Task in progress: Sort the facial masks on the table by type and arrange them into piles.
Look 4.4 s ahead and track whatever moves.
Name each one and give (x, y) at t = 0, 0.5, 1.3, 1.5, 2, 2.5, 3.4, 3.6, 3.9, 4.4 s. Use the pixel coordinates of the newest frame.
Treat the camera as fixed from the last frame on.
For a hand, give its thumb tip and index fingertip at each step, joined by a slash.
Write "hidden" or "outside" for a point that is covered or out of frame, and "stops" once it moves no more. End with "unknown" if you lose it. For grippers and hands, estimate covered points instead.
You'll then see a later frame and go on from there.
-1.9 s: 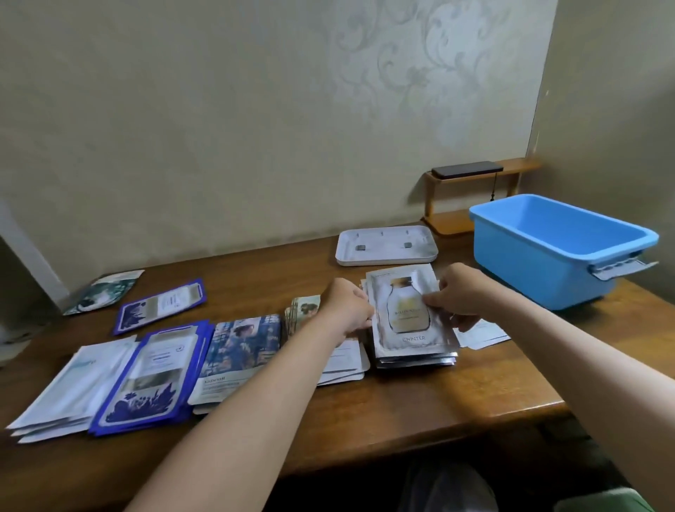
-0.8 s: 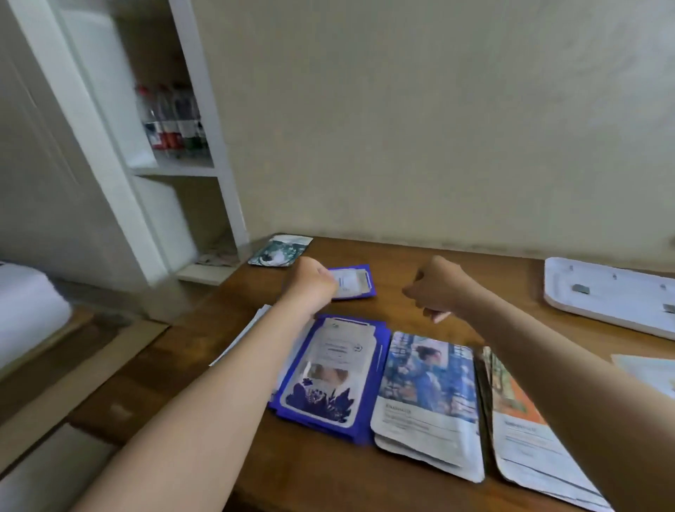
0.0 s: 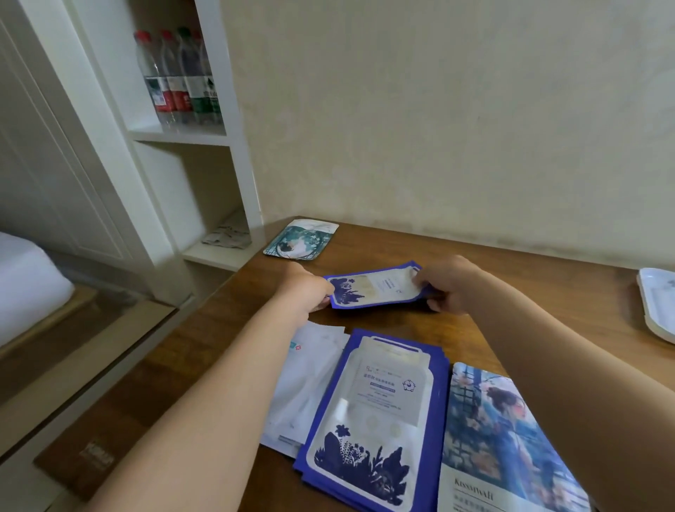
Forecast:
purple-bordered mask packet: (374, 287) (395, 254) (377, 379) (384, 388) stops
white mask packet: (304, 380) (304, 380) (304, 380) (304, 380) (292, 377) (288, 375) (283, 369) stops
left hand: (329, 291)/(321, 287) (341, 261)/(336, 256) (325, 409)/(329, 401) (304, 384)/(310, 392) (270, 369)/(251, 364) (252, 353)/(244, 347) (298, 276)/(286, 257) (313, 265)/(297, 245) (311, 253)/(304, 252) (298, 255)/(305, 242)
right hand: (417, 285)/(422, 281) (443, 251)/(437, 244) (455, 351)/(443, 344) (453, 351)/(443, 343) (365, 351)/(347, 344) (361, 341)/(343, 346) (351, 277)/(357, 274) (357, 271)/(358, 278) stops

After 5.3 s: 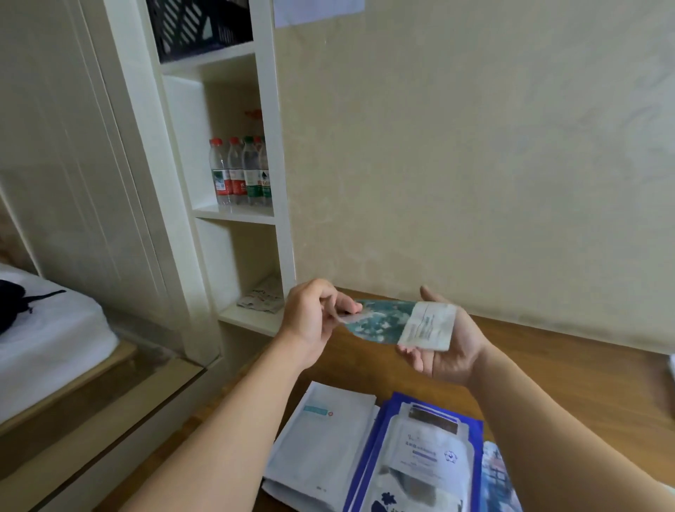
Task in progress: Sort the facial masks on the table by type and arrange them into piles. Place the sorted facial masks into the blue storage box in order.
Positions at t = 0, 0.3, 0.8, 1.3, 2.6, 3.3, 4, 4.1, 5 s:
teal illustrated mask packet: (399, 323) (376, 391) (408, 352) (501, 428) (602, 456) hidden outside outside hidden
left hand: (330, 294)/(338, 308) (340, 299)/(343, 313) (394, 373)/(384, 352) (487, 436)/(470, 408) (525, 418)/(534, 407) outside outside outside outside
right hand: (414, 291)/(378, 327) (406, 374)/(370, 360) (438, 369)/(418, 342) (567, 446)/(568, 451) outside unknown

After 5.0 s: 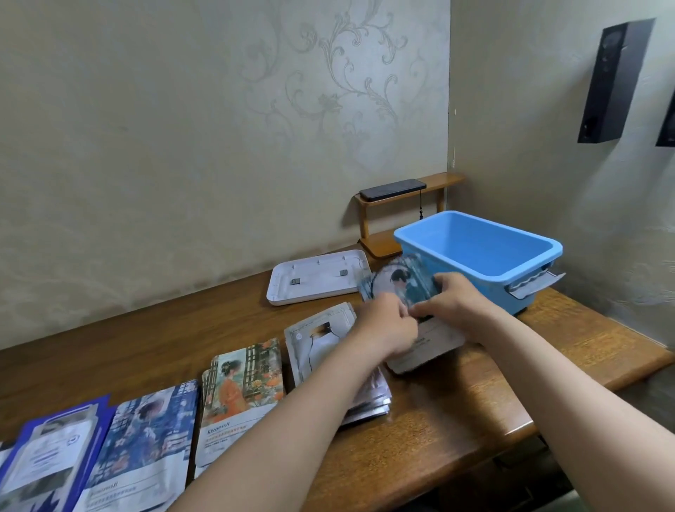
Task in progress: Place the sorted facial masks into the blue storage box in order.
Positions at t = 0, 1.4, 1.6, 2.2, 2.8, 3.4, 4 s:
stack of teal mask packets: (411, 311) (437, 318) (432, 316) (421, 270) (430, 241) (396, 302) (322, 272)
left hand: (406, 321)/(410, 324) (430, 315)/(417, 300) (426, 307)/(422, 298) (413, 261)/(407, 263) (422, 228)/(415, 234) (375, 300)/(371, 295) (317, 258)/(312, 262)
right hand: (406, 314)/(416, 300) (430, 324)/(435, 303) (429, 319)/(432, 296) (458, 245)/(457, 253) (440, 224)/(443, 222) (401, 294)/(407, 281) (335, 269)/(341, 258)

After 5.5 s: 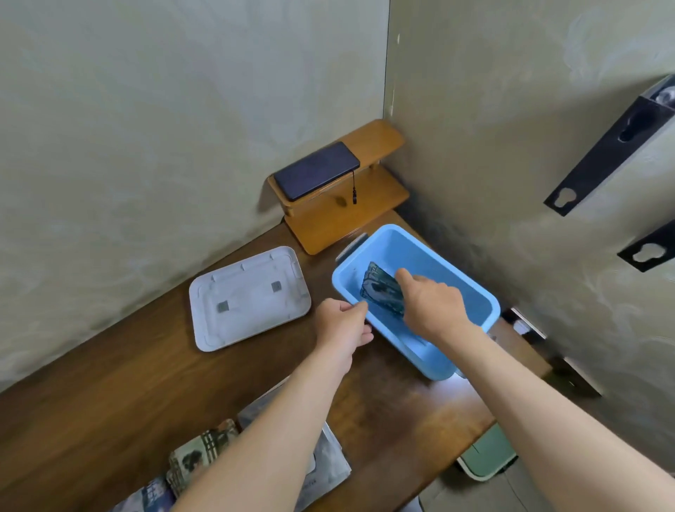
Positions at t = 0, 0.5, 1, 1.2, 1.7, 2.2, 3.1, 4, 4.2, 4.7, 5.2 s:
stack of teal mask packets: (386, 290) (380, 320) (382, 319) (380, 319) (376, 318) (381, 322) stops
stack of silver mask packets: (313, 454) (313, 454) (313, 454) (313, 454) (313, 454) (313, 454) (295, 440) (289, 420) (275, 398) (295, 416) (303, 390)
left hand: (360, 301)/(360, 308) (363, 300)/(361, 307) (358, 300)/(353, 312) (362, 308)/(359, 312) (360, 310)/(362, 312) (309, 324)/(315, 321) (257, 464)/(257, 454) (280, 428)/(258, 416) (264, 434)/(239, 389) (281, 442)/(264, 412) (296, 416)/(278, 375)
right hand: (417, 301)/(407, 282) (376, 314)/(380, 311) (381, 291)/(378, 290) (370, 288)/(364, 289) (370, 291)/(365, 291) (376, 278)/(374, 277) (293, 433)/(302, 409) (283, 443)/(288, 402) (283, 431)/(280, 387) (289, 443)/(295, 408) (296, 421)/(295, 383)

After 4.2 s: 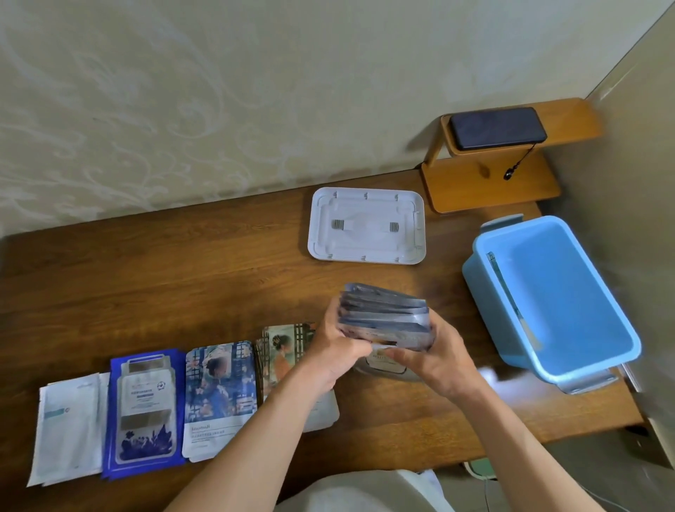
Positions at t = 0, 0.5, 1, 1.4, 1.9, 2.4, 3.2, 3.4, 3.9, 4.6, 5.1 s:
stack of silver mask packets: (386, 325) (389, 349) (422, 331) (565, 285) (572, 276) (523, 268) (505, 301) (506, 303) (505, 304) (506, 302) (514, 315)
left hand: (377, 351)/(362, 303) (375, 364)/(371, 332) (417, 349)/(407, 307) (580, 289)/(584, 258) (516, 246)/(509, 232) (510, 291)/(493, 280) (506, 297)/(500, 286) (506, 297)/(500, 282) (506, 298)/(498, 285) (498, 285)/(484, 275) (507, 291)/(525, 267)
right hand: (388, 355)/(396, 319) (383, 368)/(395, 342) (427, 353)/(432, 321) (584, 306)/(611, 259) (589, 278)/(604, 248) (562, 283)/(567, 264) (500, 273)/(503, 260) (498, 275)/(492, 267) (497, 272)/(499, 255) (506, 278)/(506, 260) (507, 273)/(501, 253)

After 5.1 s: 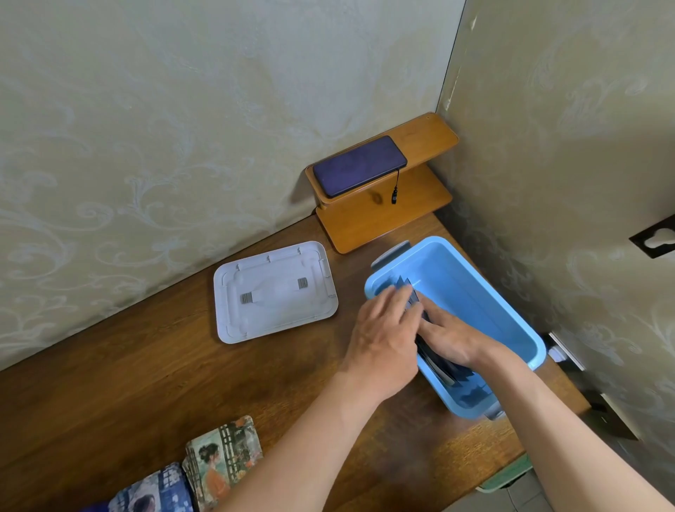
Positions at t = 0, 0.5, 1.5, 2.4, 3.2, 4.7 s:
stack of silver mask packets: (432, 343) (433, 350) (430, 319) (406, 331) (282, 465) outside
blue storage box: (456, 325) (456, 325) (453, 319) (426, 326) (291, 446) (248, 501)
left hand: (405, 332)/(416, 300) (423, 344)/(430, 304) (401, 326)/(415, 312) (373, 356)/(393, 327) (292, 497)/(294, 440) (143, 481)/(152, 457)
right hand: (402, 311)/(399, 285) (401, 326)/(404, 300) (424, 362)/(426, 331) (412, 382)/(407, 325) (325, 502)/(299, 435) outside/(162, 510)

